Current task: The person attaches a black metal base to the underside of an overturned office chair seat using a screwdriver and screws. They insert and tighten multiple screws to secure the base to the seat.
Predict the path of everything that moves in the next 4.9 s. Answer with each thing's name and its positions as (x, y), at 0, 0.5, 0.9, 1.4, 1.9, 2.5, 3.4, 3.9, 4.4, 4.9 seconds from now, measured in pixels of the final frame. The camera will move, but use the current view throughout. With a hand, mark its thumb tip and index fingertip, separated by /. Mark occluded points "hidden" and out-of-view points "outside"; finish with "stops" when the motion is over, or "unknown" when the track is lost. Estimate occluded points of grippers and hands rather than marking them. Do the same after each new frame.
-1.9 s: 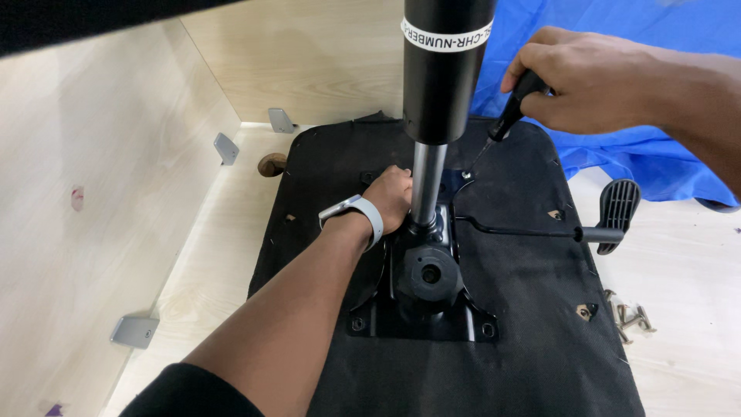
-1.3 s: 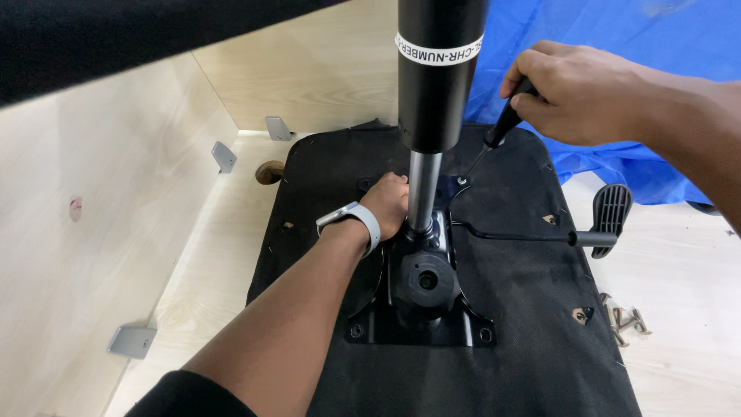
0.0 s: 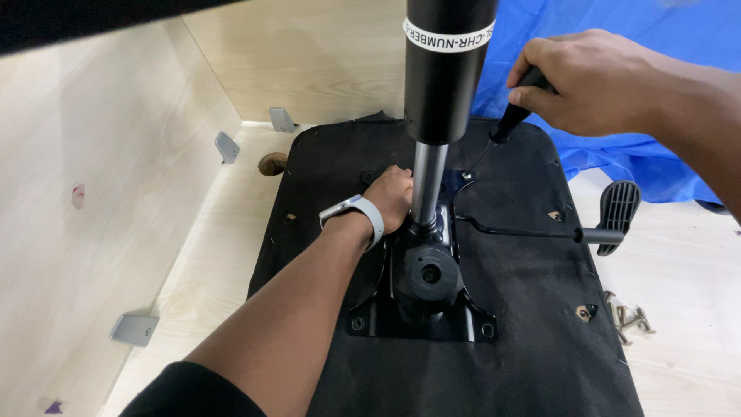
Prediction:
right hand: (517, 99)/(523, 81) (525, 109)/(519, 86) (538, 112)/(519, 89) (528, 114)/(521, 94) (519, 105)/(528, 90) (530, 111)/(517, 83) (504, 100)/(516, 86) (503, 106)/(499, 72) (502, 85)/(510, 76) (497, 82)/(528, 89)

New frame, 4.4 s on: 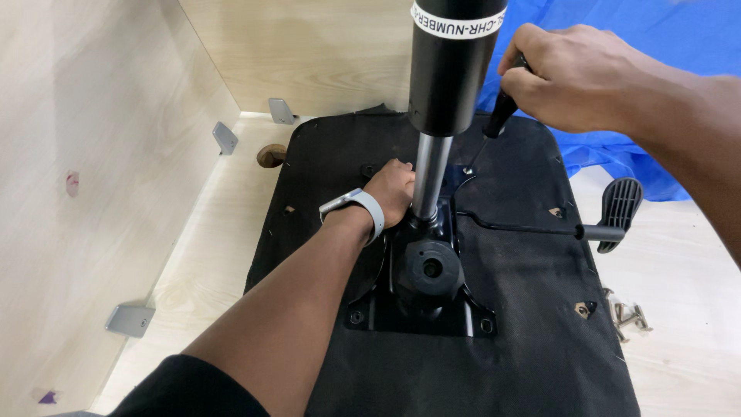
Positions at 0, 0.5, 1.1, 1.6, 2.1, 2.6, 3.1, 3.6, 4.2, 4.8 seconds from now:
right hand: (509, 77)/(516, 69) (504, 74)/(535, 82) (513, 70)/(527, 64) (528, 77)/(529, 66) (513, 76)/(527, 64) (516, 82)/(506, 57) (501, 75)/(526, 67) (520, 82)/(524, 78) (504, 76)/(514, 73) (511, 103)/(509, 85)

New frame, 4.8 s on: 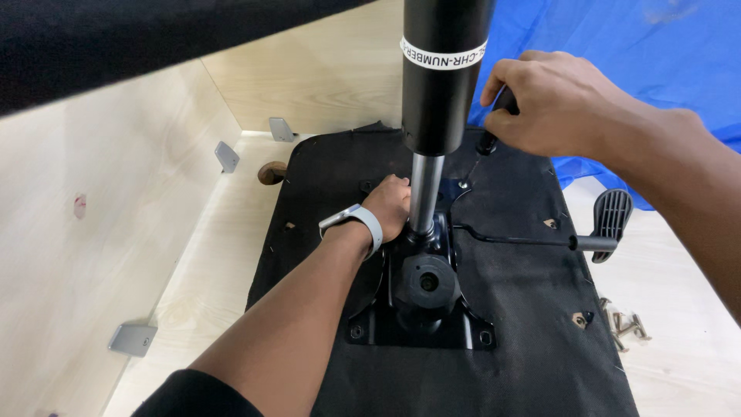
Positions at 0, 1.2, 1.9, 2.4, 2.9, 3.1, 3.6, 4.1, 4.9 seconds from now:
left hand: (414, 201)/(416, 214) (416, 200)/(418, 213) (411, 207)/(414, 214) (409, 202)/(410, 214) (415, 200)/(414, 214) (416, 199)/(414, 213) (401, 188)/(397, 174) (393, 196)/(366, 175) (393, 198)/(370, 172)
right hand: (498, 117)/(496, 100) (480, 104)/(496, 86) (485, 95)/(489, 78) (508, 102)/(512, 83) (497, 103)/(501, 94) (503, 108)/(502, 93) (512, 110)/(503, 89) (502, 109)/(496, 80) (495, 106)/(492, 84)

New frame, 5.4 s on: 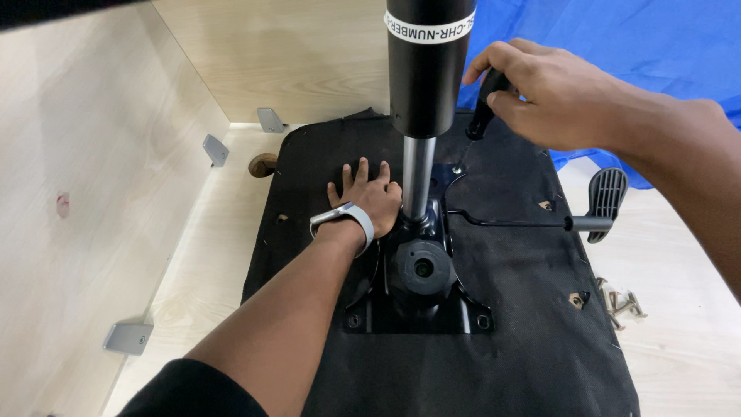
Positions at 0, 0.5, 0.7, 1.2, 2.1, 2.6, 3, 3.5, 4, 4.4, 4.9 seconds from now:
right hand: (499, 100)/(479, 77) (485, 87)/(481, 62) (493, 84)/(494, 64) (493, 79)/(507, 60) (477, 84)/(493, 69) (490, 95)/(485, 66) (483, 102)/(479, 69) (478, 100)/(486, 69) (493, 92)/(479, 70) (473, 94)/(475, 68) (478, 88)/(473, 63)

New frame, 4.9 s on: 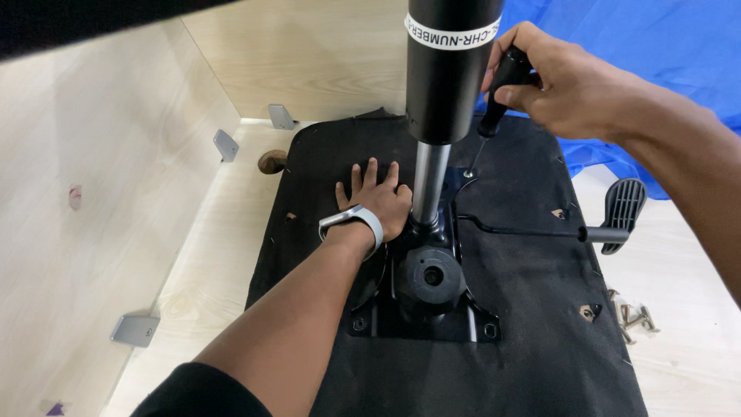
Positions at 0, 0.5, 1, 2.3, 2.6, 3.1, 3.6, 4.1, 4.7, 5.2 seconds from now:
right hand: (497, 93)/(492, 68) (487, 100)/(488, 67) (488, 91)/(498, 59) (493, 84)/(495, 49) (491, 86)/(494, 50) (489, 90)/(496, 46) (497, 90)/(501, 53) (497, 91)/(500, 56) (489, 86)/(500, 48) (492, 87)/(501, 49)

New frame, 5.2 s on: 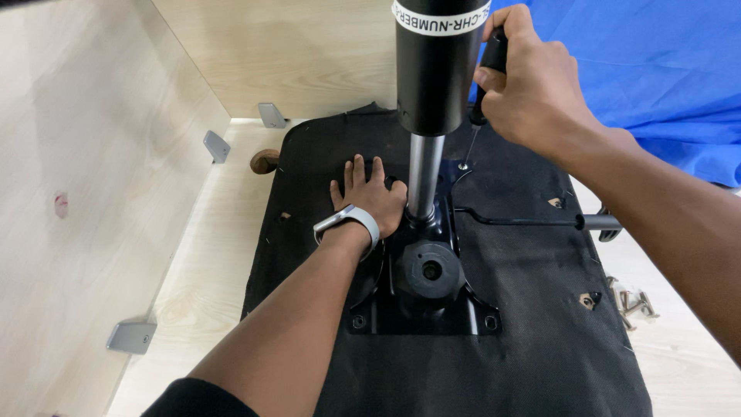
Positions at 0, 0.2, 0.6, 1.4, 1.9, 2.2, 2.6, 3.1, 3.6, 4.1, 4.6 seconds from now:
black-handled screwdriver: (480, 108) (479, 110) (481, 108) (508, 133) (522, 184) (534, 192) (568, 191) (680, 208) outside outside outside
left hand: (395, 188)/(372, 158) (394, 187)/(372, 157) (393, 187)/(372, 157) (392, 184)/(377, 173) (400, 207)/(392, 203) (410, 188)/(399, 204) (467, 184)/(436, 225) (673, 211)/(595, 240) outside/(740, 318) (667, 307)/(668, 301) (641, 293)/(638, 286)
right hand: (483, 78)/(490, 39) (483, 78)/(493, 35) (484, 76)/(495, 35) (505, 131)/(547, 100) (556, 173)/(555, 181) (580, 188)/(534, 186) (583, 196)/(575, 176) (674, 225)/(684, 199) outside outside outside

